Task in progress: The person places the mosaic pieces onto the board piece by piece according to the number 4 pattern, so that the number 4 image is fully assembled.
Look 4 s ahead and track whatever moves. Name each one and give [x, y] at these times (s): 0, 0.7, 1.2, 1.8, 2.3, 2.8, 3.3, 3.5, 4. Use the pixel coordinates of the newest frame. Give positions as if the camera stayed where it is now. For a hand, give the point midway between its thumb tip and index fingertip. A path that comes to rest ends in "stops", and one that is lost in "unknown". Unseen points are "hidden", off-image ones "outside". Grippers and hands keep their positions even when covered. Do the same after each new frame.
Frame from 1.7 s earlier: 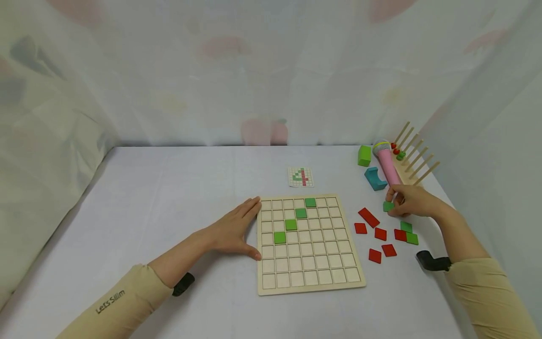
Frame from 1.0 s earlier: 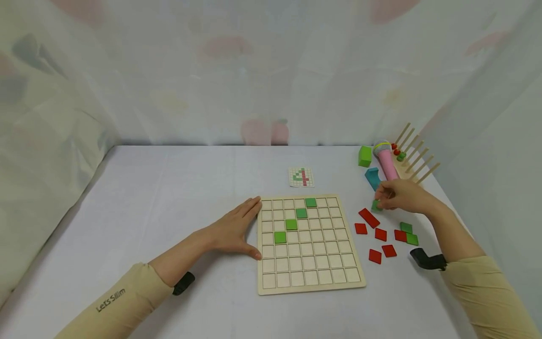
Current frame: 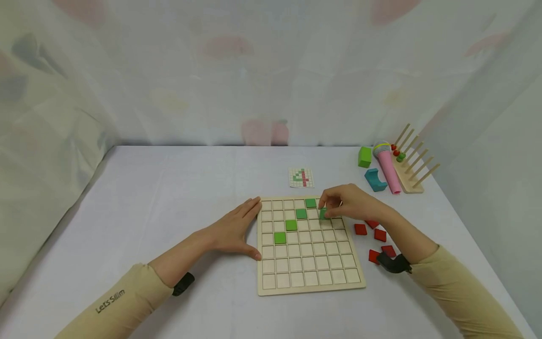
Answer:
green square tile: [324, 214] [295, 231] [283, 240] [281, 251] stops
right hand: [317, 214] [288, 233] [276, 239] [274, 249] [274, 250] [274, 250] [276, 250] [277, 244] [301, 216]

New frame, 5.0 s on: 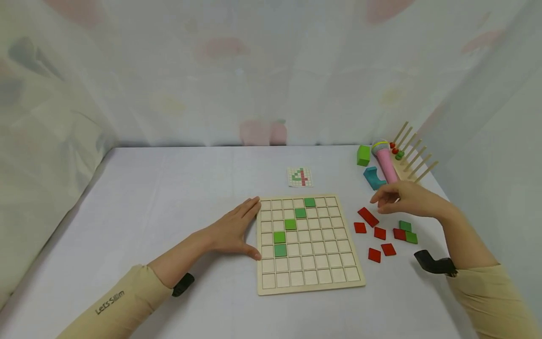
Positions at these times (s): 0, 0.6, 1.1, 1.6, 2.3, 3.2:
lime green square tile: [412, 237] [412, 237] [412, 237] [403, 227] [394, 226] [354, 205]
red square tile: [399, 234] [399, 234] [399, 234] [392, 231] [384, 227] [383, 228]
right hand: [371, 208] [393, 219] [401, 235] [394, 232] [385, 228] [349, 206]

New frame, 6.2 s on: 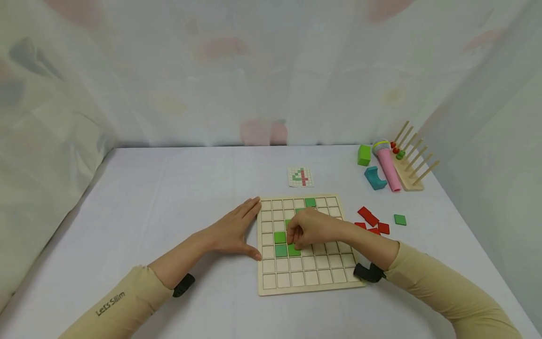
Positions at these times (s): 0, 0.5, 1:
right hand: [287, 249] [288, 242] [317, 219]

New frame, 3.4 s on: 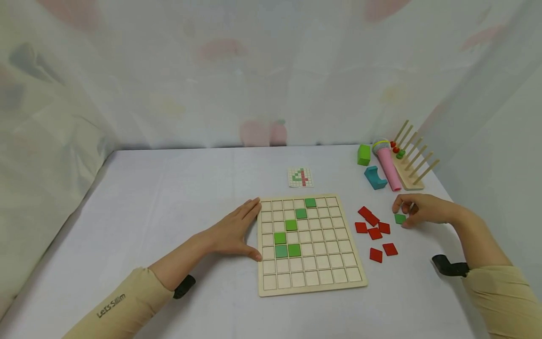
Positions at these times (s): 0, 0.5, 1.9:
green square tile: [401, 218] [400, 217] [350, 211]
right hand: [393, 221] [394, 221] [346, 210]

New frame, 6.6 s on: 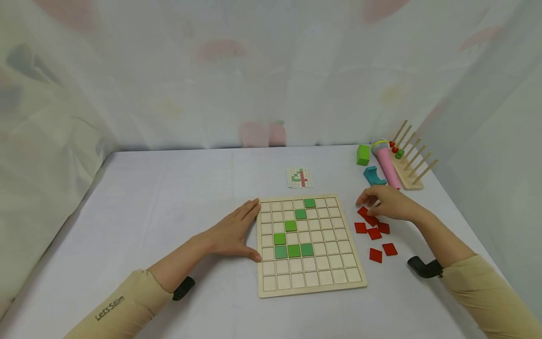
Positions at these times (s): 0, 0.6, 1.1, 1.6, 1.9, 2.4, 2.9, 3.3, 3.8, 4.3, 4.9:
red square tile: [363, 212] [363, 212] [362, 212] [358, 209] [349, 203] [329, 201] [316, 208] [313, 212] stops

